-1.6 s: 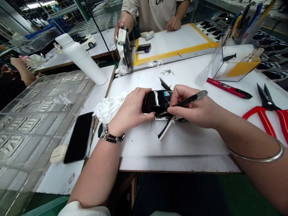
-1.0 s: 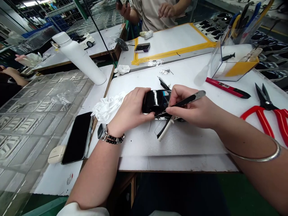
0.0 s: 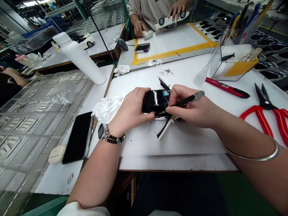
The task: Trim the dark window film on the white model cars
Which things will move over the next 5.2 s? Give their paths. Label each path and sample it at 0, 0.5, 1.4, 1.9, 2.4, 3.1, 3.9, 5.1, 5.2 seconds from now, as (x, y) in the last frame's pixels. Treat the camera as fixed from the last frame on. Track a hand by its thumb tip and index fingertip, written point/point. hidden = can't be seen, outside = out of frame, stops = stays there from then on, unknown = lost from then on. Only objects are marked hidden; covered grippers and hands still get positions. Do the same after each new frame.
black metal tweezers: (181, 103) (181, 103) (178, 105) (174, 105) (174, 105) (174, 106) (182, 101) stops
left hand: (152, 112)/(153, 91) (152, 112)/(153, 91) (150, 112)/(152, 90) (147, 117)/(149, 92) (147, 117)/(148, 92) (147, 117)/(149, 93) (151, 112)/(152, 91) stops

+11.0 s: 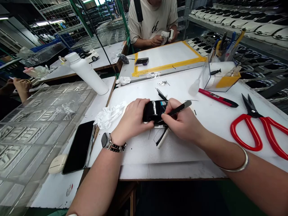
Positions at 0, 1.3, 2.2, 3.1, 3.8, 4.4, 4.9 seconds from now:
black metal tweezers: (177, 110) (177, 111) (174, 112) (252, 67) outside (192, 113) (182, 113)
left hand: (151, 121)/(151, 102) (152, 121)/(151, 102) (149, 111)/(151, 102) (146, 102)/(146, 101) (147, 103)/(147, 102) (143, 101)/(144, 101) (144, 101)/(144, 101)
right hand: (166, 115)/(171, 116) (166, 117)/(171, 117) (163, 118)/(167, 118) (244, 63)/(264, 38) outside (171, 109)/(176, 104) (165, 112)/(167, 108)

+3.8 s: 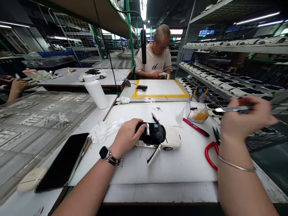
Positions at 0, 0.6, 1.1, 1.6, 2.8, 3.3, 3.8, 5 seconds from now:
black metal tweezers: (234, 109) (177, 138) (170, 137) (169, 137) hidden (222, 112) (212, 113) (211, 113)
left hand: (145, 124)/(144, 123) (142, 122)/(142, 122) (143, 122)/(142, 122) (143, 123)/(142, 123) (144, 144)/(150, 125) (144, 143)/(150, 126) (144, 143)/(150, 126) (138, 143)/(146, 123)
right hand: (231, 102)/(239, 97) (163, 132)/(166, 129) (158, 134)/(160, 131) (158, 134)/(159, 133) unknown

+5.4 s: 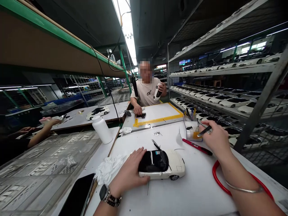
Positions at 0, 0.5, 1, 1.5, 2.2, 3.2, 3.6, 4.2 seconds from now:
white model car with black roof: (157, 164) (155, 165) (143, 162) (147, 178) (164, 168) (154, 162) (156, 163) (159, 160)
black metal tweezers: (204, 131) (203, 132) (205, 131) (208, 130) (206, 132) (206, 133) (205, 135) (149, 214)
left hand: (146, 177)/(146, 150) (141, 180)/(142, 150) (135, 177)/(129, 153) (167, 210)/(145, 183) (182, 179)/(176, 155) (147, 185)/(135, 162) (153, 189)/(136, 166) (150, 171)/(142, 163)
right hand: (201, 127)/(201, 124) (200, 127)/(201, 125) (201, 127)/(202, 125) (204, 127)/(204, 123) (202, 127)/(202, 124) (201, 129)/(200, 124) (199, 128)/(198, 124) outside

